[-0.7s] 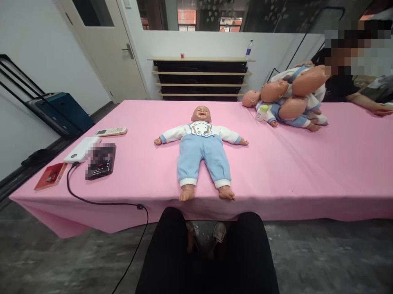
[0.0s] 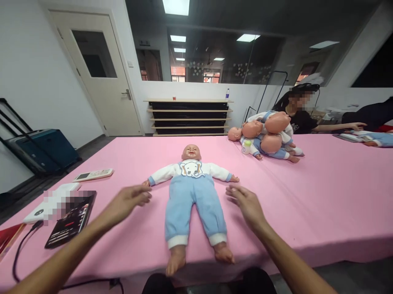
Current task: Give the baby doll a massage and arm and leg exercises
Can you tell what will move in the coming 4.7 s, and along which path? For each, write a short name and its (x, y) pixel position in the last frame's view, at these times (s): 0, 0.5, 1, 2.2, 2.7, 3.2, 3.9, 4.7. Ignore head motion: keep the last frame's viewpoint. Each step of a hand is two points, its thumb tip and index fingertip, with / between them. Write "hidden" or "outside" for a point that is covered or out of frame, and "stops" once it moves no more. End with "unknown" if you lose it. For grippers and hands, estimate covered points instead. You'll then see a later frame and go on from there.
baby doll in blue and white elephant romper: (192, 185) (194, 181) (192, 184) (194, 171) (192, 173) (192, 173) (198, 166) (198, 166)
small lotion bottle with green cap: (246, 147) (246, 147) (246, 147) (246, 147) (246, 147) (246, 146) (223, 152) (223, 152)
left hand: (148, 191)/(147, 186) (182, 174)/(177, 172) (181, 176)/(172, 177) (188, 143)/(187, 141) (188, 146)/(187, 144) (188, 146)/(187, 146) (212, 135)/(216, 143) (210, 144)/(218, 150)
right hand: (234, 189)/(232, 187) (207, 166)/(204, 171) unknown

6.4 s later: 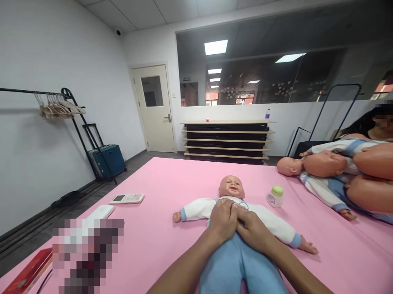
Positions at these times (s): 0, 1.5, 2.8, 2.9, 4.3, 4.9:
baby doll in blue and white elephant romper: (236, 233) (236, 229) (236, 228) (237, 228) (234, 226) (234, 225)
left hand: (237, 206)/(240, 208) (242, 217)/(243, 210) (235, 217)/(235, 210) (232, 214)/(231, 207) (223, 205)/(227, 204) (223, 205)/(227, 203)
right hand: (235, 221)/(226, 207) (241, 232)/(242, 211) (237, 225)/(244, 207) (236, 225)/(243, 207) (228, 240)/(224, 208) (231, 222)/(239, 205)

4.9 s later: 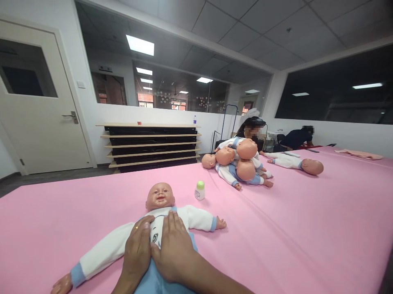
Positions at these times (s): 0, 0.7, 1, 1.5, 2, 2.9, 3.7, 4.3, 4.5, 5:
left hand: (147, 223)/(154, 217) (147, 224)/(153, 217) (147, 224)/(154, 218) (147, 224)/(154, 218) (147, 224)/(154, 217) (149, 223)/(155, 218) (149, 223)/(155, 217) (148, 224)/(154, 218) (150, 223)/(155, 217) (172, 234)/(176, 217)
right hand: (154, 242)/(166, 215) (151, 256)/(147, 225) (153, 244)/(155, 219) (155, 253)/(165, 224) (152, 253)/(146, 225) (153, 267)/(152, 229) (155, 250)/(170, 220) (154, 246)/(152, 221) (155, 242)/(164, 214) (156, 273)/(174, 217)

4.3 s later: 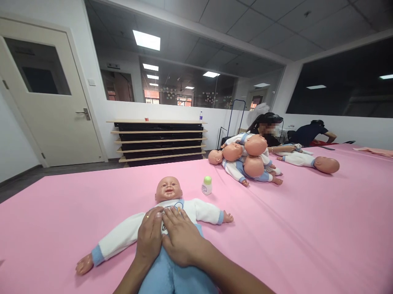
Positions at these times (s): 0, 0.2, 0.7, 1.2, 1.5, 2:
left hand: (158, 214)/(163, 209) (159, 214)/(164, 209) (181, 224)/(184, 209) (185, 228)/(172, 219) (189, 224)/(189, 211) (162, 182)/(161, 181)
right hand: (164, 234)/(161, 212) (164, 231)/(172, 206) (166, 259)/(182, 209) (180, 248)/(182, 210) (175, 247)/(179, 211) (185, 180)/(186, 180)

